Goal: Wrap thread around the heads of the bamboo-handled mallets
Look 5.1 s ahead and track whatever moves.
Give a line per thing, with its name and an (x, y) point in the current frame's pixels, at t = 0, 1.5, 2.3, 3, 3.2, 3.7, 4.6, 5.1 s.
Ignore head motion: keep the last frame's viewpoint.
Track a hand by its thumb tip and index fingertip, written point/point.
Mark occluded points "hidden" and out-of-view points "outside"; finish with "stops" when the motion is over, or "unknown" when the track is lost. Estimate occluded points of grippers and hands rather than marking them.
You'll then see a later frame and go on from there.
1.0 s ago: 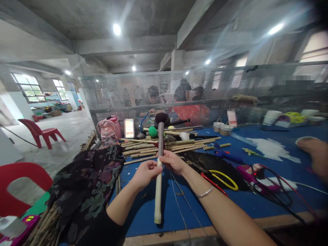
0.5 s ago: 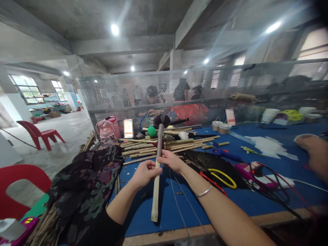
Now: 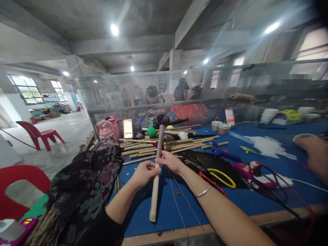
bamboo-handled mallet with dark head: (158, 163) (155, 167) (147, 157) (145, 155) (146, 156) (148, 160) stops
thin grey thread: (175, 200) (175, 198) (173, 192) (173, 190) (173, 190) (172, 188) (167, 159) (167, 158)
left hand: (162, 169)/(157, 170) (162, 166)/(159, 165) (149, 153)/(150, 159) (147, 153)/(147, 161) (148, 153)/(148, 162) (153, 161)/(154, 157) (153, 162)/(154, 159) (153, 161)/(152, 161)
right hand: (155, 160)/(157, 158) (153, 162)/(153, 161) (155, 171)/(152, 159) (154, 169)/(148, 153) (156, 168)/(148, 154) (152, 158)/(151, 156) (153, 162)/(150, 167) (152, 162)/(150, 167)

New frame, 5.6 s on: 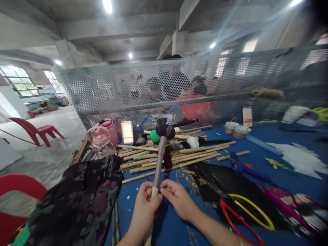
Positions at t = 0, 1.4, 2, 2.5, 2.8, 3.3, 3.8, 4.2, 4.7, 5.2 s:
bamboo-handled mallet with dark head: (155, 190) (167, 192) (168, 193) (164, 193) (164, 192) (165, 195) stops
thin grey thread: (189, 231) (191, 238) (195, 243) outside (193, 245) outside outside (192, 243) stops
left hand: (163, 192)/(156, 188) (174, 200)/(168, 201) (174, 202)/(167, 200) (171, 197)/(167, 193) (171, 197)/(165, 187) (171, 196)/(169, 196) (169, 195)/(168, 196) (168, 195)/(164, 203) (173, 199)/(171, 208) (171, 196)/(169, 201)
right hand: (160, 189)/(161, 195) (165, 191)/(165, 189) (168, 189)/(167, 188) (166, 192)/(162, 188) (164, 192)/(163, 186) (163, 192)/(165, 189) (165, 194)/(164, 190) (163, 191)/(166, 194) (165, 194)/(170, 196) (163, 192)/(168, 195)

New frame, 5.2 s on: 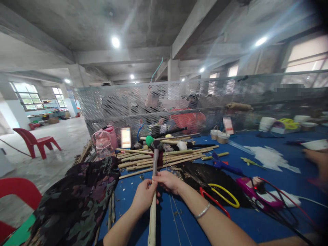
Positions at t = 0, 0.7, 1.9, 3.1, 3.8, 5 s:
bamboo-handled mallet with dark head: (154, 180) (154, 179) (154, 175) (152, 174) (152, 177) (152, 178)
thin grey thread: (174, 217) (174, 218) (172, 211) (173, 211) (173, 216) (172, 216)
left hand: (157, 178)/(157, 186) (157, 176)/(159, 185) (157, 176)/(156, 180) stops
right hand: (152, 177)/(156, 181) (151, 175)/(154, 179) (152, 173)/(154, 173) (153, 171)/(152, 173) (151, 174)/(152, 173) (151, 175)/(152, 175)

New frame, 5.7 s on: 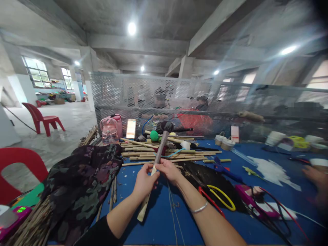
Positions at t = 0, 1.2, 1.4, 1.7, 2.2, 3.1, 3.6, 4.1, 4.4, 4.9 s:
bamboo-handled mallet with dark head: (155, 168) (155, 166) (156, 166) (156, 166) (157, 166) (159, 168) (155, 161) (157, 165) (158, 167) (162, 166)
thin grey thread: (172, 208) (173, 208) (172, 210) (172, 210) (172, 202) (173, 204) (173, 206) (173, 210) (174, 214) (174, 215)
left hand: (162, 171)/(156, 168) (161, 169)/(157, 166) (160, 167)/(159, 167) (162, 171)/(157, 167) (163, 171)/(157, 165) (161, 168)/(161, 170) (158, 164)/(157, 167) (160, 166)/(159, 167) (159, 166)/(164, 173) (162, 167)/(163, 171)
right hand: (155, 166)/(154, 165) (157, 164)/(155, 164) (159, 163)/(156, 164) (157, 164)/(156, 164) (158, 165)/(156, 164) (158, 166)/(158, 165) (159, 164)/(161, 166) (162, 162)/(163, 163) (162, 163)/(158, 165) (162, 162)/(160, 163)

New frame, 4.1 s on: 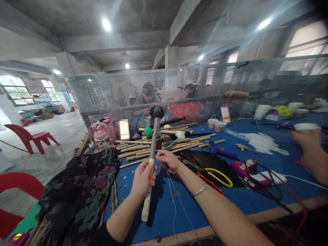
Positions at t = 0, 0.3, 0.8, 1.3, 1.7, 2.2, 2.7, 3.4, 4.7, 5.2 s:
bamboo-handled mallet with dark head: (152, 161) (153, 163) (156, 161) (154, 160) (150, 162) (149, 161) (153, 163) (152, 161) (136, 158) (132, 157)
thin grey thread: (173, 202) (174, 205) (175, 205) (174, 202) (174, 202) (173, 202) (174, 203) (174, 204) hidden (186, 233)
left hand: (153, 161)/(154, 163) (153, 162)/(160, 167) (156, 163)/(159, 166) (154, 162)/(156, 163) (155, 166)/(151, 157) (154, 164)/(149, 156) (159, 168)/(154, 164) (156, 164)/(154, 163) (139, 156)/(140, 160) (135, 153)/(137, 157)
right hand: (155, 157)/(157, 158) (155, 159)/(153, 161) (156, 157)/(155, 158) (154, 158)/(152, 157) (151, 162)/(153, 161) (152, 157)/(155, 161) stops

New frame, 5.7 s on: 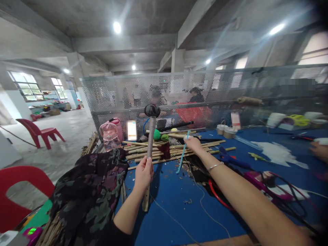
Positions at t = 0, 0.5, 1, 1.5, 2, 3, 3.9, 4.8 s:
bamboo-handled mallet with dark head: (149, 159) (150, 158) (150, 159) (145, 157) (144, 156) (145, 157) (142, 155) (141, 155)
thin grey thread: (202, 204) (201, 200) (202, 194) (197, 189) (188, 179) (176, 155) (182, 173) (182, 173)
bent light-blue plastic strip: (183, 152) (173, 153) (162, 153) (150, 154) stops
left hand: (152, 157)/(152, 162) (153, 157)/(152, 163) (153, 157)/(153, 163) (147, 154)/(149, 159) (147, 154)/(148, 160) (147, 156)/(148, 160) (145, 153)/(145, 159) (143, 152)/(144, 159)
right hand: (183, 138)/(183, 142) (167, 143)/(170, 145) (183, 149)/(184, 147) (176, 141)/(177, 142) (169, 121)/(170, 123) (197, 45)/(193, 52) (165, 145)/(164, 141) (165, 137)/(167, 131)

